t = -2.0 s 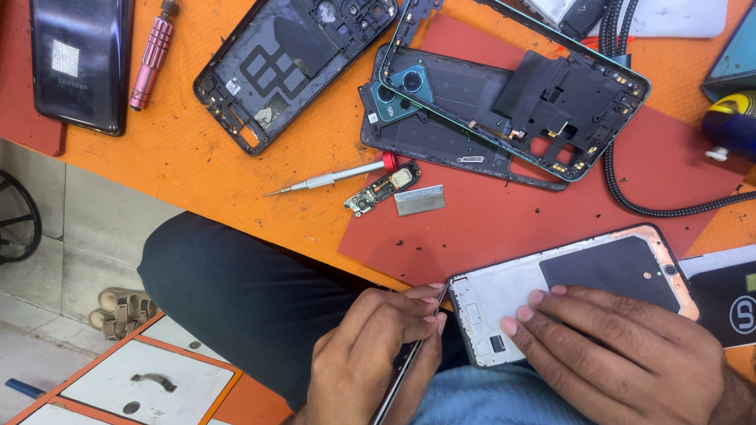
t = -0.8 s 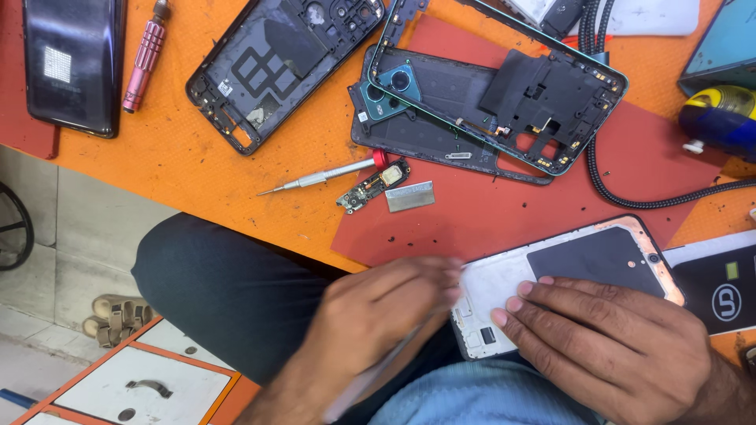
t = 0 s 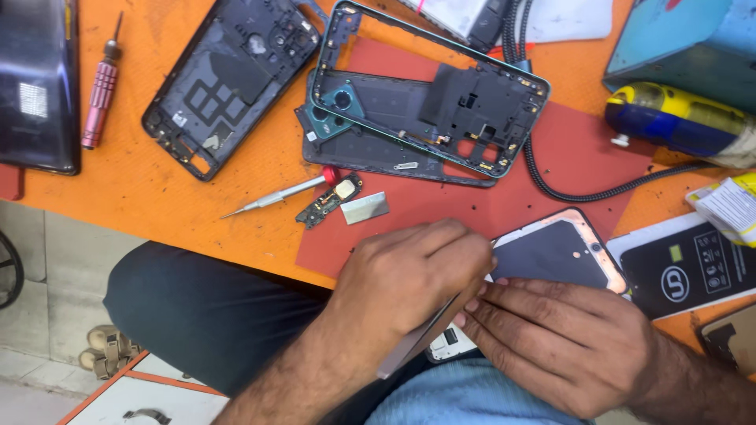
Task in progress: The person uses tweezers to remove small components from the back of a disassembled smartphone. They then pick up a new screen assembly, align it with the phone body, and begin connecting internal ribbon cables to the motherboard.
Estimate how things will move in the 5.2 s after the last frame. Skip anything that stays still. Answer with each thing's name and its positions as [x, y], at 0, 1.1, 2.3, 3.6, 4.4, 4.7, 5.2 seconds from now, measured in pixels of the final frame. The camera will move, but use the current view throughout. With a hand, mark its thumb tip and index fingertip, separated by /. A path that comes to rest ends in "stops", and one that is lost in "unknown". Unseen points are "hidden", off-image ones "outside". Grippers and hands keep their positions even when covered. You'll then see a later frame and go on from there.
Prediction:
metal tweezers: [432, 320] [351, 408] [441, 256] [545, 215] [387, 319] [374, 329] [374, 355]
left hand: [480, 287]/[478, 268] [384, 323]/[396, 295] [470, 270]/[461, 248] [570, 222]/[562, 200] [455, 283]/[449, 263] [417, 281]/[412, 254] [420, 310]/[416, 299]

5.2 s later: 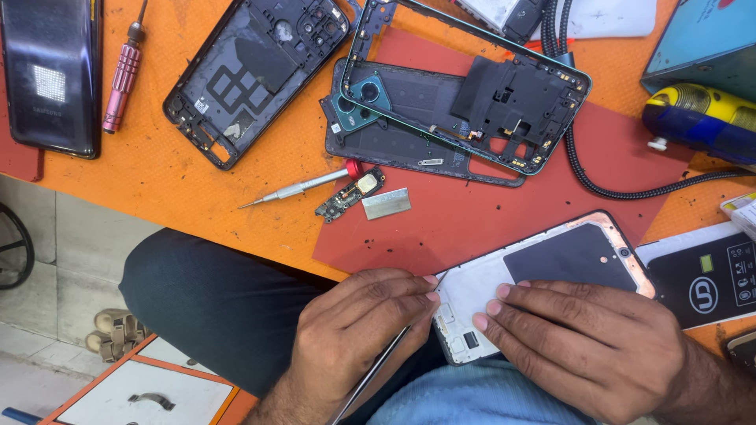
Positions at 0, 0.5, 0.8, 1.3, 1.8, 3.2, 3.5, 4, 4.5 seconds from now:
metal tweezers: [384, 353] [495, 315] [490, 312] [535, 255] [358, 319] [424, 319] [427, 321] [396, 299] [403, 284]
phone body with silver plate and black pad: [539, 287] [543, 285] [539, 288] [540, 294] [523, 343] [530, 339] [537, 333] [557, 336] [561, 337]
left hand: [432, 308]/[428, 298] [531, 270]/[537, 251] [537, 264]/[533, 254] [584, 236]/[584, 220] [425, 274]/[412, 253] [467, 274]/[450, 273] [466, 271]/[452, 272] [457, 271]/[448, 264] [462, 265]/[450, 256]
right hand: [507, 337]/[488, 314] [517, 347]/[494, 326] [518, 347]/[493, 325] [519, 346]/[490, 324] [541, 417]/[519, 399] [533, 383]/[509, 372] [551, 369]/[509, 335] [578, 352]/[522, 323] [575, 353]/[520, 325]

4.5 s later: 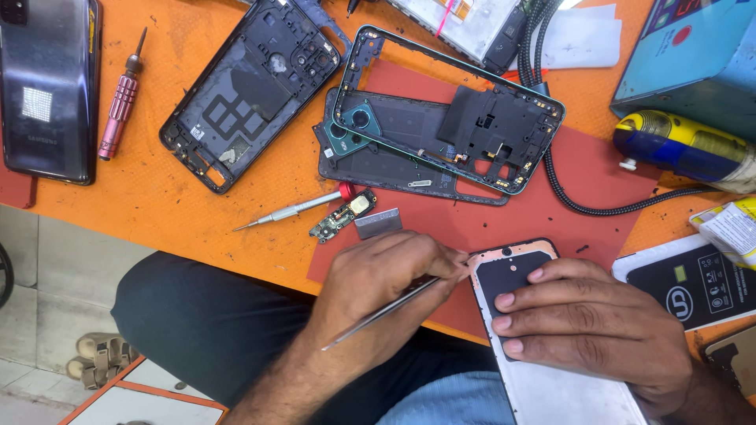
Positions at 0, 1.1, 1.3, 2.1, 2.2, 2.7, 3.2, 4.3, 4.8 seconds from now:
metal tweezers: [398, 302] [407, 291] [382, 286] [415, 345] [406, 343] [435, 349] [416, 328] [411, 286] [416, 289]
phone body with silver plate and black pad: [550, 348] [555, 350] [552, 349] [541, 353] [539, 354] [532, 355] [542, 350] [540, 349] [533, 352]
left hand: [454, 282]/[443, 273] [468, 280]/[455, 272] [457, 270]/[439, 263] [445, 308]/[439, 298] [450, 307]/[444, 298] [460, 308]/[451, 305] [459, 284]/[449, 285] [471, 273]/[458, 268] [457, 275]/[439, 271]
right hand: [564, 363]/[511, 338] [566, 368]/[511, 340] [567, 363]/[510, 334] [542, 379]/[502, 345] [544, 379]/[502, 347] [526, 390]/[494, 347] [524, 389]/[496, 341] [544, 374]/[501, 344] [516, 387]/[491, 342]

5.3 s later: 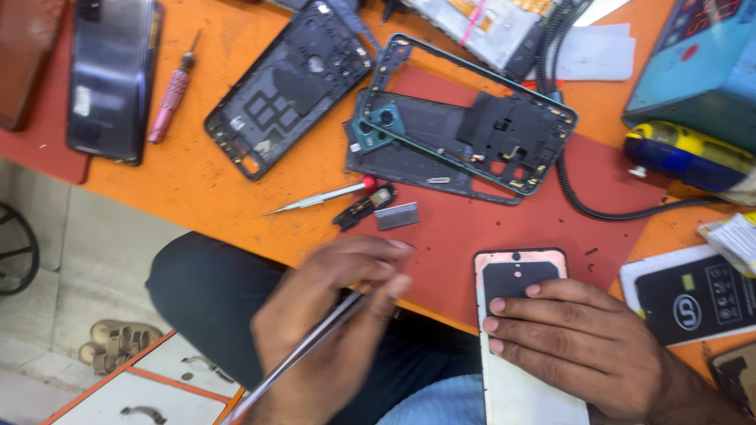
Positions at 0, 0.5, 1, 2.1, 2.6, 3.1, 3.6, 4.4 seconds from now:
metal tweezers: [325, 325] [244, 212] [273, 176] stops
phone body with silver plate and black pad: [532, 352] [527, 355] [519, 346] [546, 320] [530, 310] stops
left hand: [406, 280]/[383, 270] [232, 228]/[227, 195] [358, 257]/[343, 243] [488, 366]/[485, 329] [464, 308]/[454, 291] [501, 254]/[487, 232] [503, 270]/[525, 223] [463, 293]/[492, 231]
right hand: [523, 376]/[498, 337] [512, 378]/[491, 339] [513, 353]/[489, 330] [537, 335]/[511, 309] [527, 329]/[506, 305] [521, 329]/[505, 307] stops

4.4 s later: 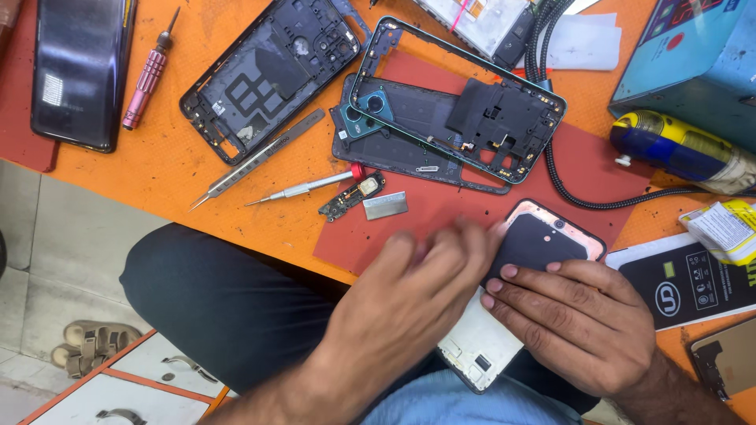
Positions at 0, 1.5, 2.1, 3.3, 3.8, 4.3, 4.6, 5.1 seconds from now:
phone body with silver plate and black pad: [517, 295] [517, 307] [518, 298] [498, 325] [499, 307] [494, 303] [504, 315] [521, 331]
left hand: [455, 280]/[484, 218] [458, 326]/[476, 280] [418, 356]/[426, 318] [481, 322]/[480, 309] [484, 313]/[468, 302] [479, 300]/[465, 292] [493, 315]/[480, 301] [500, 338]/[492, 293]
right hand: [512, 310]/[493, 292] [512, 330]/[500, 302] [514, 310]/[496, 295] [535, 343]/[507, 332] [586, 240]/[573, 250] [555, 297]/[615, 227] [500, 362]/[531, 259] [527, 407]/[517, 319]

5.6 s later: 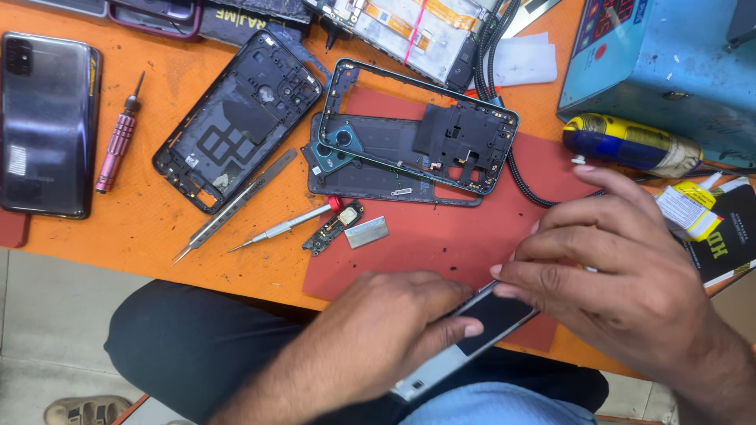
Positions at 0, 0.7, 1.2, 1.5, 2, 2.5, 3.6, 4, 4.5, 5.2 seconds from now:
phone body with silver plate and black pad: [472, 327] [447, 312] [544, 316] [581, 261] [593, 243] [598, 248] [575, 276] [387, 262] [364, 230] [489, 250]
left hand: [478, 332]/[459, 311] [447, 300]/[438, 290] [511, 313]/[495, 237] [472, 300]/[452, 233] [464, 345]/[469, 321] [469, 320]/[450, 301] [475, 351]/[443, 289] [350, 314]/[326, 292] [329, 310]/[289, 289] [422, 294]/[431, 267]
right hand: [507, 295]/[507, 269] [625, 261]/[626, 259] [559, 342]/[518, 275] [600, 275]/[535, 243] [614, 259]/[554, 220] [618, 270]/[581, 221] [593, 296]/[534, 250] [551, 363]/[570, 239] [405, 375]/[425, 263] [459, 397]/[466, 295]

